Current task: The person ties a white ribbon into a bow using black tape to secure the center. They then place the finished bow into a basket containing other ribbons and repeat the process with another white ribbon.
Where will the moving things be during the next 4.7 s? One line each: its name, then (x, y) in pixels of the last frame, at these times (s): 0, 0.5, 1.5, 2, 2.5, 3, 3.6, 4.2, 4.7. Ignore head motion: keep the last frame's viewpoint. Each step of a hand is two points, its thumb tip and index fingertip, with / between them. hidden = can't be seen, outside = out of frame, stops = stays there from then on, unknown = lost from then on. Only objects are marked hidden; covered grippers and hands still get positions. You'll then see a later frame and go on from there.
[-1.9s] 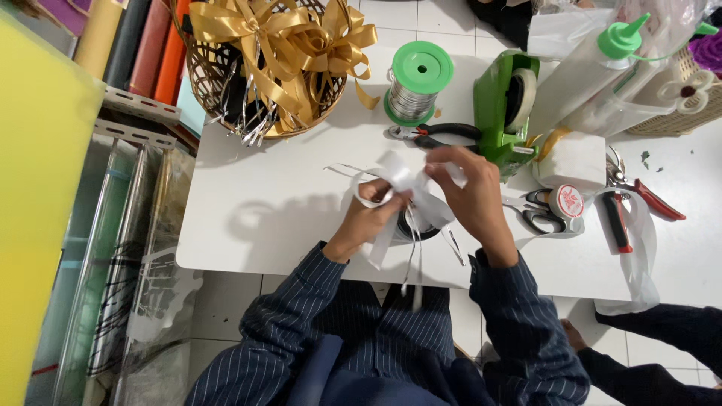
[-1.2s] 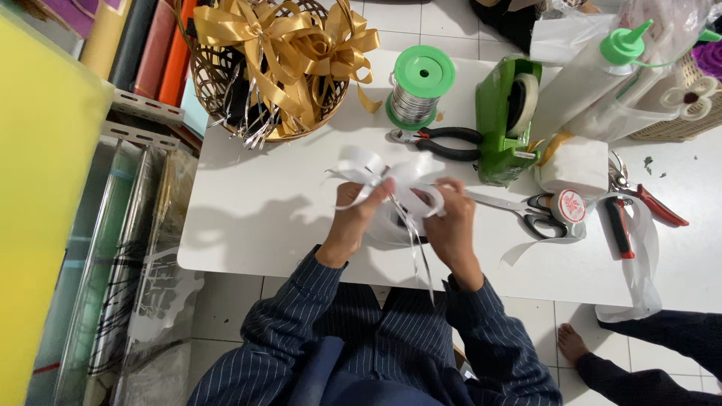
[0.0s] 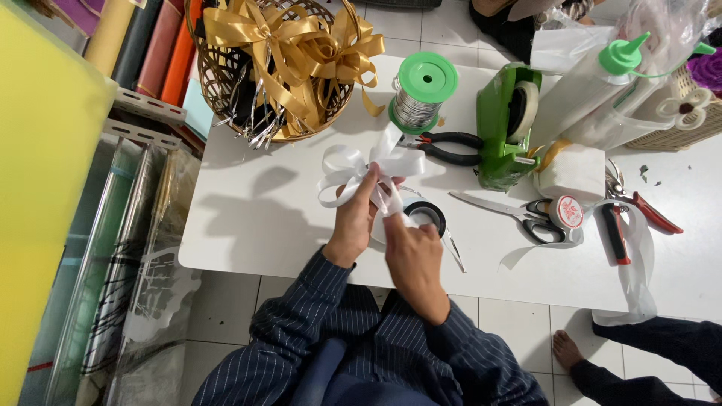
white ribbon bow: (373, 169) (340, 143) (307, 68) (307, 62) stops
white satin ribbon: (640, 250) (640, 250) (640, 250) (640, 250) (664, 240) (667, 221) (460, 203) (380, 204) (359, 237)
left hand: (377, 160)/(387, 168) (341, 147)/(342, 152) (310, 78)/(286, 91) (269, 68)/(264, 49) (393, 299)/(407, 278) (450, 274)/(461, 240) (421, 207)/(417, 236) (368, 196)/(367, 259) (360, 267)/(342, 284)
right hand: (391, 226)/(390, 221) (365, 245)/(364, 240) (414, 253)/(412, 252) (589, 229)/(583, 226) (613, 191)/(606, 199) (593, 216)/(613, 212) (484, 219)/(522, 182) (368, 205)/(386, 155) (311, 215)/(308, 167)

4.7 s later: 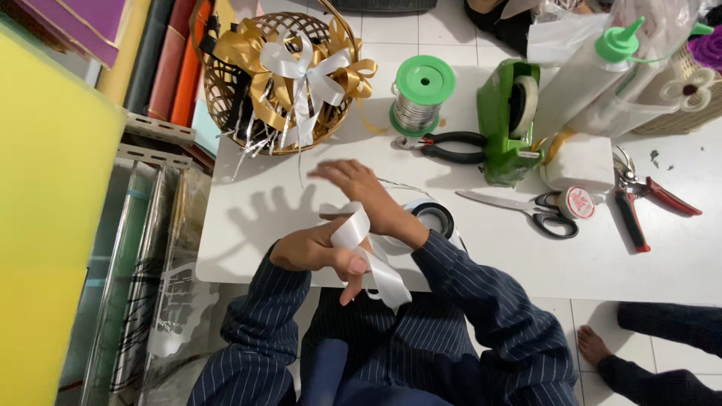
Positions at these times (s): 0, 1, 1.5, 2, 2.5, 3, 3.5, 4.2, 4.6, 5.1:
white satin ribbon: (359, 239) (466, 232) (533, 188) (470, 195) (489, 240) (507, 227) (433, 221) (422, 219) (428, 217) (443, 205)
left hand: (365, 269)/(349, 286) (441, 239)/(445, 195) (358, 201)/(370, 191) (146, 179)/(144, 173) (352, 213)/(374, 191) (450, 239)/(432, 245) (412, 225)/(407, 238) (410, 217)/(407, 224) (425, 223)/(419, 228) (414, 200)/(409, 203)
right hand: (317, 221)/(311, 175) (502, 152)/(521, 153) (718, 113)/outside (685, 121)/(715, 94) (602, 125)/(608, 109) (666, 125)/(669, 106) (438, 242)/(429, 239) (407, 275)/(401, 279) (445, 230)/(461, 203) (574, 237)/(555, 239)

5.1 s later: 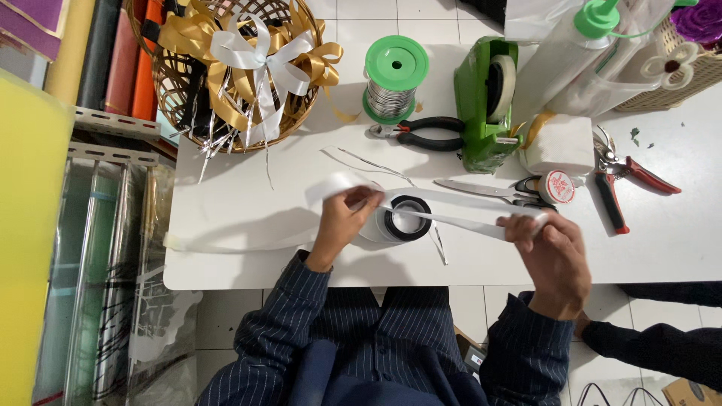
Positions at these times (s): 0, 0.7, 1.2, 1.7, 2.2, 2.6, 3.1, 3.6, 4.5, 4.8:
white satin ribbon: (412, 205) (410, 208) (412, 205) (414, 206) (417, 210) (413, 212) (404, 208) (406, 211) (366, 190) (315, 169)
left hand: (387, 197)/(382, 200) (414, 215)/(415, 206) (408, 208)/(405, 200) (417, 213)/(413, 203) (416, 223)/(418, 209) (416, 224)/(414, 206) (406, 207)/(402, 210) (414, 217)/(406, 220) (364, 179)/(365, 176) (309, 162)/(308, 155)
right hand: (549, 231)/(530, 233) (411, 215)/(414, 213) (417, 212)/(423, 210) (416, 215)/(424, 211) (417, 216)/(435, 201) (416, 214)/(428, 210) (410, 219)/(423, 208) (415, 213)/(418, 209) (367, 274)/(369, 266) (429, 349)/(419, 349)

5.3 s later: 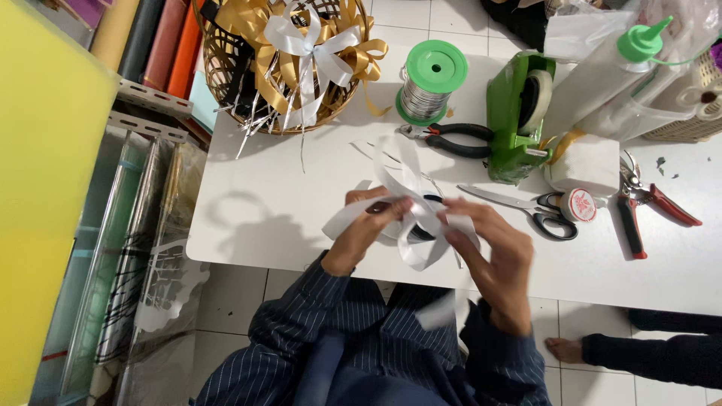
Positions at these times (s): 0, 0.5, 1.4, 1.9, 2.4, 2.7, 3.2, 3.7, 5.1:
white satin ribbon: (413, 206) (424, 209) (419, 225) (426, 238) (427, 206) (423, 200) (421, 202) (419, 203) (355, 198)
silver twist tie: (378, 151) (378, 151) (378, 151) (378, 151) (378, 151) (378, 151) (378, 151) (378, 151) (450, 192)
left hand: (418, 201)/(407, 207) (431, 213)/(420, 216) (420, 229)/(395, 233) (424, 246)/(408, 245) (423, 208)/(418, 207) (426, 197)/(418, 205) (427, 202)/(408, 215) (425, 206)/(410, 212) (355, 195)/(347, 186)
right hand: (444, 233)/(445, 225) (426, 213)/(444, 178) (432, 228)/(456, 181) (537, 150)/(523, 146) (437, 197)/(437, 180) (418, 210)/(434, 175) (421, 206)/(433, 184) (424, 206)/(439, 183) (437, 164)/(434, 165)

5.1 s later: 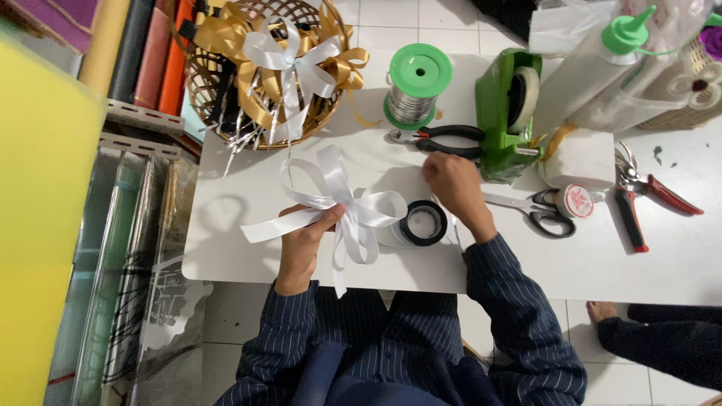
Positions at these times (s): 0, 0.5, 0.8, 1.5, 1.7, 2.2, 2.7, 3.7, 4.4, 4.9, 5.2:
white satin ribbon: (346, 210) (355, 192) (366, 194) (395, 221) (382, 211) (379, 208) (398, 227) (409, 249) (406, 227) (406, 218) (407, 214)
silver twist tie: (442, 197) (468, 248) (424, 247) (403, 234) (404, 238) (392, 232) (386, 226) (406, 248) (403, 226) (397, 219) (399, 215)
left hand: (346, 207)/(338, 198) (351, 188)/(351, 190) (362, 189)/(362, 193) (402, 219)/(392, 219) (383, 206)/(374, 213) (381, 202)/(373, 209) (402, 223)/(398, 222) (404, 250)/(404, 238) (403, 235)/(397, 228) (389, 224)/(394, 214) (395, 219)/(393, 217)
right hand: (429, 169)/(426, 170) (481, 248)/(482, 248) (442, 249)/(435, 248) (410, 238)/(401, 236) (434, 235)/(439, 236) (423, 246)/(417, 246) (412, 228)/(417, 230) (415, 243)/(410, 251) (411, 235)/(409, 231) (419, 223)/(415, 212) (416, 214)/(416, 203)

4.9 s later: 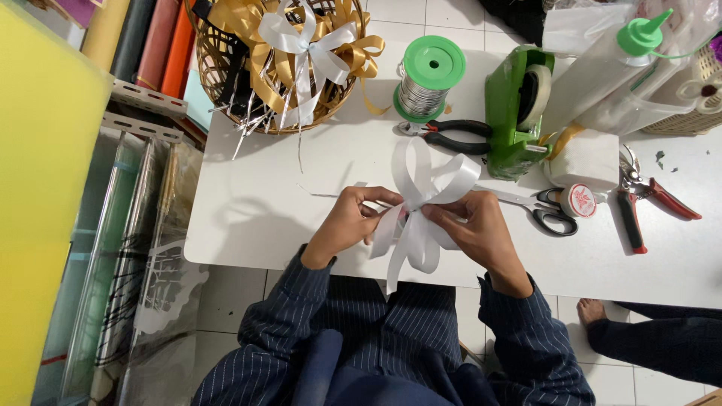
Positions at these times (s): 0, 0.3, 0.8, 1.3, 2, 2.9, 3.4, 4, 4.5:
white satin ribbon: (415, 208) (417, 203) (420, 211) (427, 220) (427, 227) (434, 232) (443, 232) (471, 231) (477, 235)
silver twist tie: (408, 208) (410, 203) (415, 212) (419, 220) (421, 226) (429, 231) (436, 227) (451, 224) (455, 226)
left hand: (398, 212)/(404, 203) (404, 208)/(404, 206) (418, 210)/(411, 209) (416, 225)/(415, 218) (415, 226)/(414, 223) (422, 228)/(426, 227) (422, 227)/(421, 219) (436, 226)/(454, 220) (450, 224)/(450, 227)
right hand: (428, 213)/(425, 202) (426, 204)/(425, 194) (429, 214)/(425, 209) (430, 223)/(426, 220) (432, 222)/(426, 217) (438, 233)/(437, 240) (433, 228)/(431, 214) (477, 219)/(460, 225) (464, 235)/(457, 231)

